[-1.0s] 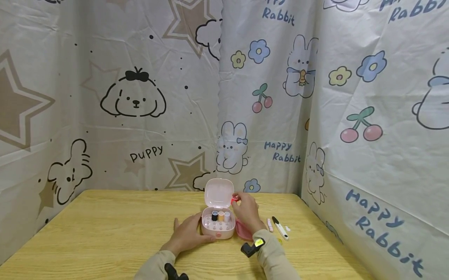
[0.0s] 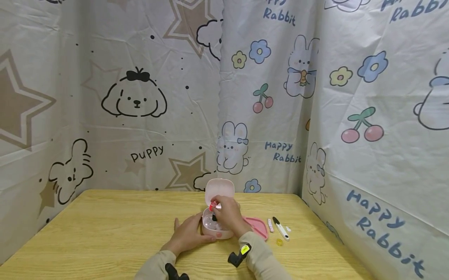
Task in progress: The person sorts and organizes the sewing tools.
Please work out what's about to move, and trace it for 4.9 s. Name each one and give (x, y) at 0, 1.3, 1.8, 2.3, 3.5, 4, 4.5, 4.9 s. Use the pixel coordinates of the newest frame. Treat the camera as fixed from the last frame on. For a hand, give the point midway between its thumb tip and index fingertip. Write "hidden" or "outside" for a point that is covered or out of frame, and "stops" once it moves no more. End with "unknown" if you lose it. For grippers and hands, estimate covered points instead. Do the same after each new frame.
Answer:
red thread spool: (212, 207) (208, 213) stops
right hand: (211, 203) (207, 210) (209, 211) (208, 211) (209, 212) (210, 211) (211, 209) (213, 206)

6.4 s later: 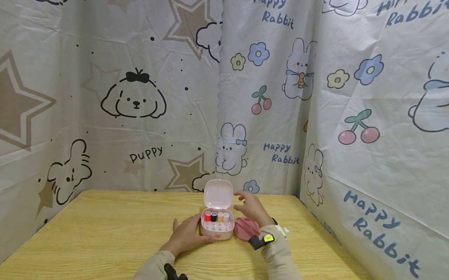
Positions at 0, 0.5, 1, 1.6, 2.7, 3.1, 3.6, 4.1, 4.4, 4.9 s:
pink divided tray: (246, 229) (246, 229) (246, 229) (246, 230) (246, 228) (247, 226) (247, 223) (247, 219) (246, 218) (238, 215)
right hand: (233, 199) (239, 210) (242, 219) (242, 225) (242, 222) (242, 219) (243, 216) (242, 212) (241, 211) (232, 210)

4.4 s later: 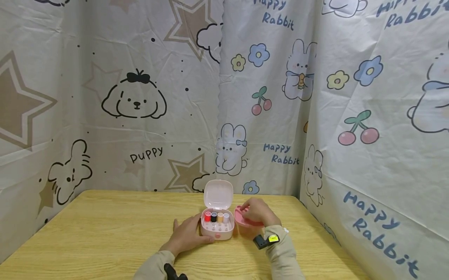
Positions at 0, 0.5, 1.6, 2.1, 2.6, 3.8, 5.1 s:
pink divided tray: (246, 218) (238, 215) (215, 217) (214, 219) stops
right hand: (241, 211) (232, 210) (213, 211) (211, 212) (211, 214) stops

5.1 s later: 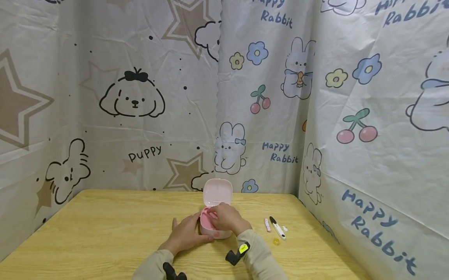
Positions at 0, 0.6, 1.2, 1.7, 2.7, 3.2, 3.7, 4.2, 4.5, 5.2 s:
small pink and white seam ripper: (267, 225) (267, 225) (267, 225) (267, 225) (267, 225) hidden hidden hidden (263, 221) (262, 213)
right hand: (208, 215) (210, 210) (225, 202) (243, 198) (262, 215) (265, 221) (265, 221) (262, 219) (261, 218) (259, 211)

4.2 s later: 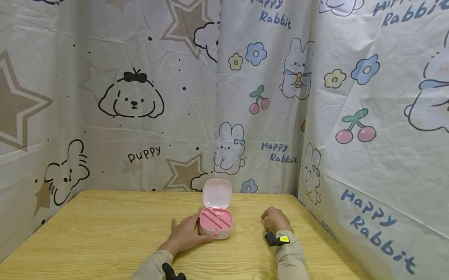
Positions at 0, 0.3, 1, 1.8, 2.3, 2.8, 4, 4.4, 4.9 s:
small pink and white seam ripper: hidden (262, 222) (261, 213) (249, 205) (237, 204) (226, 205) (207, 216) stops
right hand: (262, 219) (260, 218) (259, 211) (246, 204) (235, 203) (224, 206) (206, 215) stops

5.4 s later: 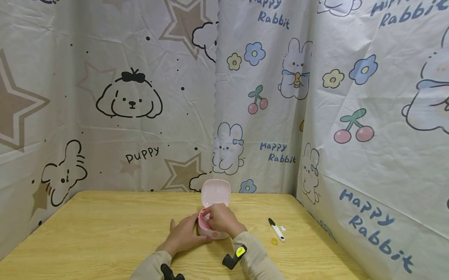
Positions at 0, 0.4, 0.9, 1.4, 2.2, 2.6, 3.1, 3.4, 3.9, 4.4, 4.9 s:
right hand: (206, 217) (208, 212) (213, 204) (228, 204) (263, 217) (270, 227) (269, 236) (269, 237) (268, 238) (268, 236) (266, 230)

